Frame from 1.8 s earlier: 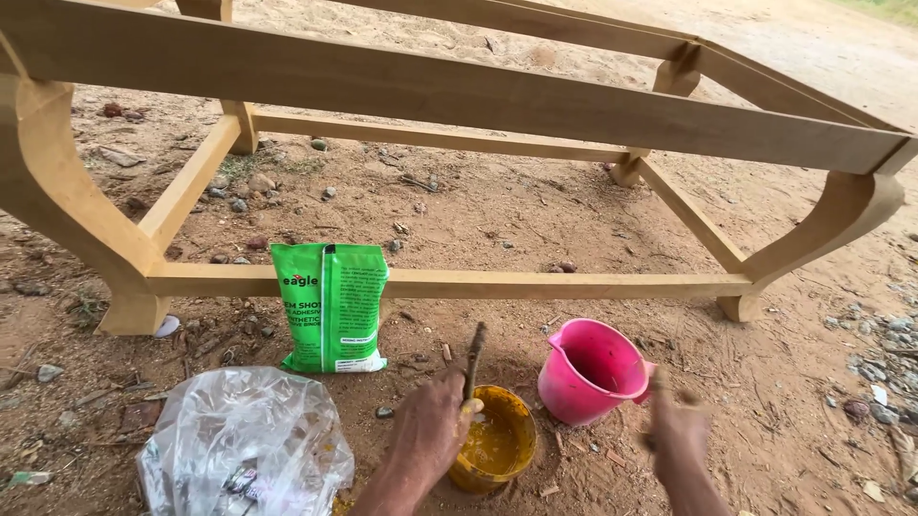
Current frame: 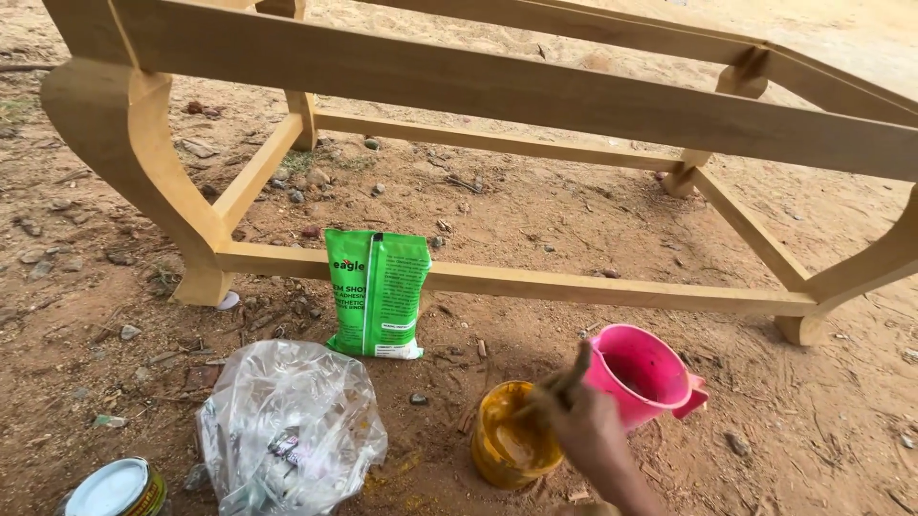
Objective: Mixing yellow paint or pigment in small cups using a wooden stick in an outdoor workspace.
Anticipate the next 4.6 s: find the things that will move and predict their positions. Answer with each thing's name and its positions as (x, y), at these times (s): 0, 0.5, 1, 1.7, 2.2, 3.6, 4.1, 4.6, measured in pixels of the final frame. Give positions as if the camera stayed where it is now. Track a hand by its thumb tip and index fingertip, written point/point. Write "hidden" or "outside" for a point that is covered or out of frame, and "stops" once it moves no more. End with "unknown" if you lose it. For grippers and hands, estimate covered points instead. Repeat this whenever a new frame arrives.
wooden stirring stick: (556, 390) (572, 397) (587, 399) (556, 410) (575, 406) (553, 401) (564, 411) (591, 397)
right hand: (548, 392)/(550, 399) (546, 406)/(546, 415) (559, 409)/(564, 413) (534, 415)/(535, 421) (545, 418)/(549, 425) (535, 407)/(536, 408) (547, 410)/(549, 414) (559, 405)/(562, 413)

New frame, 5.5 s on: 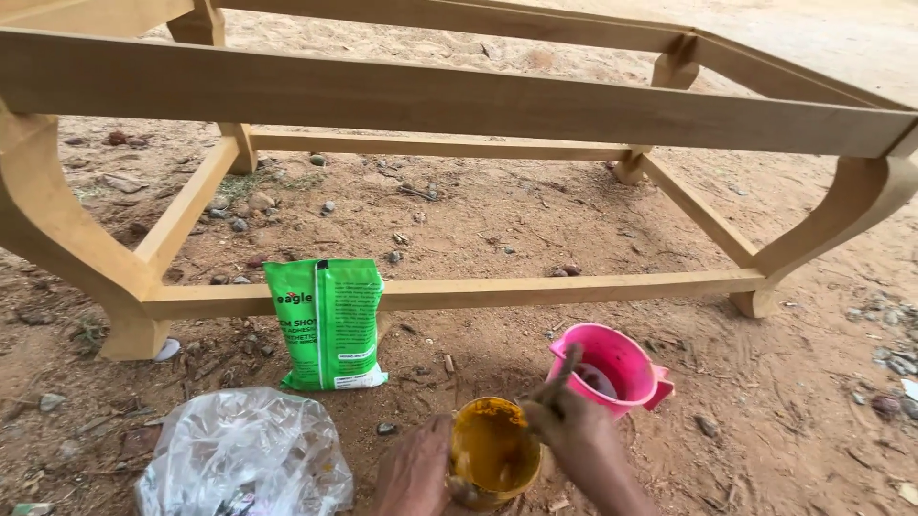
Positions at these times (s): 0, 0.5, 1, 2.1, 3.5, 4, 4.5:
wooden stirring stick: (546, 400) (519, 411) (526, 423) (511, 410) (551, 412) (530, 404) (511, 415)
left hand: (432, 460)/(443, 426) (459, 480)/(446, 425) (457, 486)/(440, 425) (449, 476)/(444, 424) (455, 459)/(443, 429) (454, 457)/(444, 427) (447, 455)/(444, 427)
right hand: (530, 411)/(530, 417) (516, 417)/(522, 415) (508, 433)/(513, 428) (508, 416)/(510, 413) (525, 432)/(530, 434) (515, 420)/(517, 416) (505, 424)/(512, 418)

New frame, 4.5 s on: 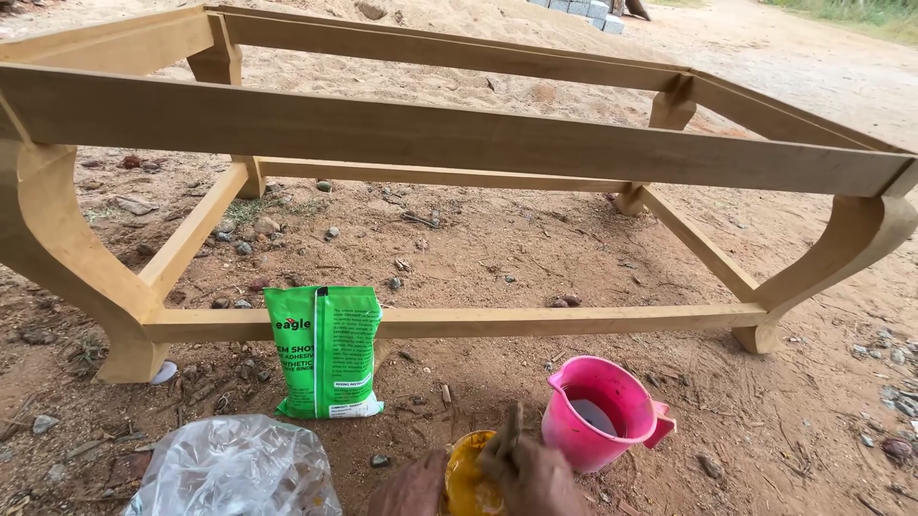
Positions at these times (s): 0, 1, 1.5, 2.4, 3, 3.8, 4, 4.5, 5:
wooden stirring stick: (506, 447) (528, 450) (542, 434) (522, 430) (536, 441) (541, 433) (504, 449) (517, 453) (541, 437)
left hand: (441, 486)/(438, 456) (446, 496)/(435, 452) (441, 495)/(435, 454) (422, 495)/(436, 460) (435, 504)/(438, 456) (443, 505)/(439, 456) (450, 515)/(438, 455) (426, 500)/(437, 459) (428, 494)/(437, 456)
right hand: (500, 457)/(507, 450) (507, 466)/(514, 459) (517, 453)/(519, 453) (507, 439)/(511, 450) (511, 450)/(512, 464) (512, 444)/(514, 446) (495, 455)/(497, 457) (497, 473)/(505, 478) (511, 456)/(516, 452)

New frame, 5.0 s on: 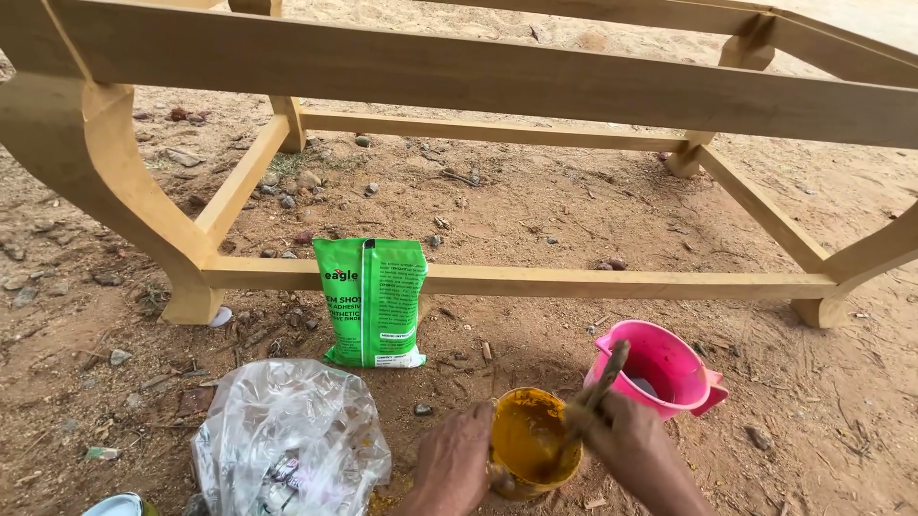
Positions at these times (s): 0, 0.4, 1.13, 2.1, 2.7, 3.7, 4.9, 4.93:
wooden stirring stick: (588, 403) (590, 398) (590, 406) (560, 400) (603, 401) (555, 416) (557, 413) (566, 415)
left hand: (468, 450)/(477, 414) (490, 468)/(479, 419) (478, 456)/(480, 413) (472, 459)/(479, 409) (479, 453)/(482, 412) (481, 458)/(480, 414) (470, 449)/(480, 413) (469, 448)/(481, 412)
right hand: (556, 419)/(560, 415) (558, 409)/(562, 413) (557, 414)/(558, 425) (547, 403)/(547, 408) (562, 412)/(571, 426) (539, 421)/(539, 423) (540, 420)/(537, 434) (544, 423)/(541, 443)

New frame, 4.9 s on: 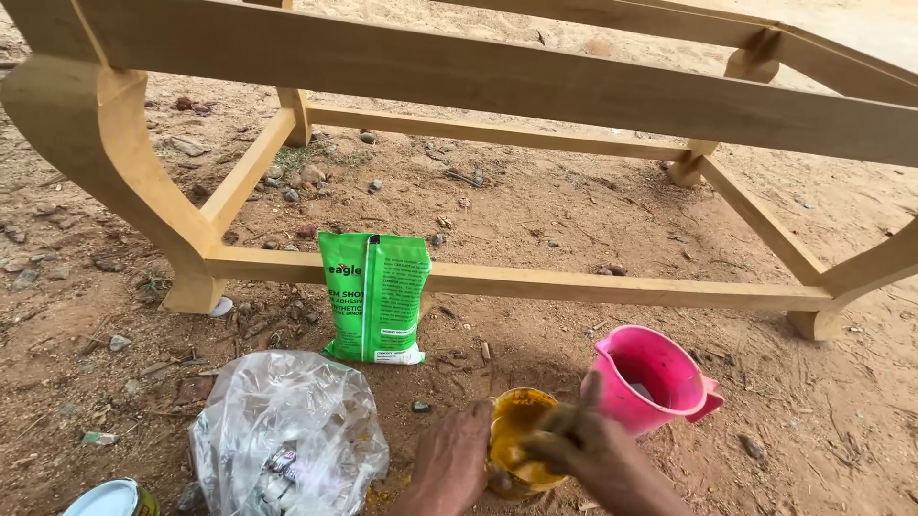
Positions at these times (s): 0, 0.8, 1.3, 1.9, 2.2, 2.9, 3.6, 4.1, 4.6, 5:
wooden stirring stick: (565, 419) (560, 410) (593, 412) (552, 404) (582, 393) (586, 414) (563, 419) (591, 413) (588, 400) (590, 388)
right hand: (544, 425)/(540, 445) (541, 420)/(538, 428) (561, 415)/(560, 425) (541, 408)/(543, 409) (560, 403)/(566, 412) (551, 428)/(555, 434) (537, 430)/(532, 435) (555, 424)/(557, 432) (562, 402)/(565, 417) (565, 396)/(566, 405)

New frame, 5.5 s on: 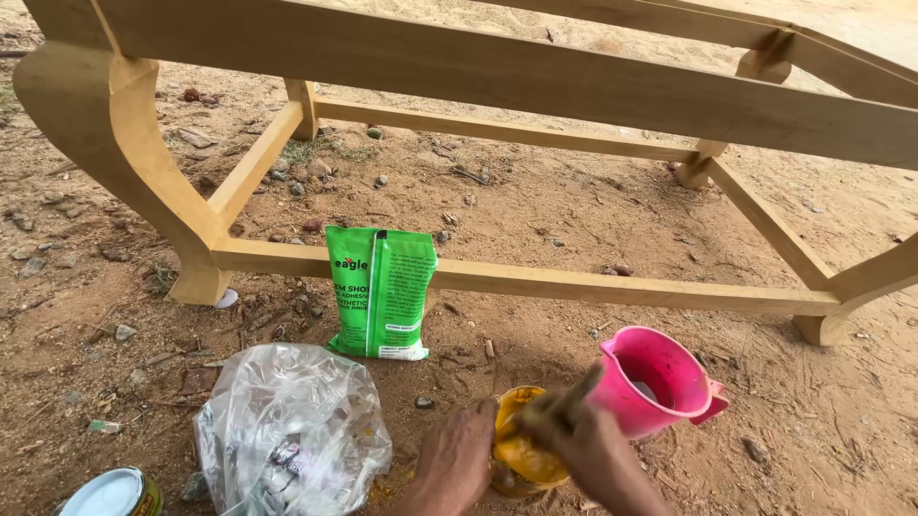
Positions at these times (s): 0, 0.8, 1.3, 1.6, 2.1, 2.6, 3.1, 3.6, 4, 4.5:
wooden stirring stick: (558, 406) (554, 405) (578, 416) (561, 405) (577, 419) (601, 402) (630, 402) (734, 324) (723, 319) (627, 412)
left hand: (479, 453)/(483, 408) (474, 444)/(482, 411) (474, 437)/(483, 412) (472, 442)/(484, 411) (474, 443)/(481, 407) (471, 442)/(483, 407) (473, 433)/(483, 408) (474, 447)/(483, 415) (482, 452)/(483, 413) (474, 446)/(482, 410)
right hand: (545, 405)/(544, 412) (546, 407)/(546, 410) (543, 422)/(545, 432) (547, 405)/(548, 410) (548, 426)/(540, 431) (565, 412)/(560, 417) (638, 380)/(624, 393) (737, 309)/(712, 324) (731, 298)/(709, 315) (619, 413)/(622, 417)

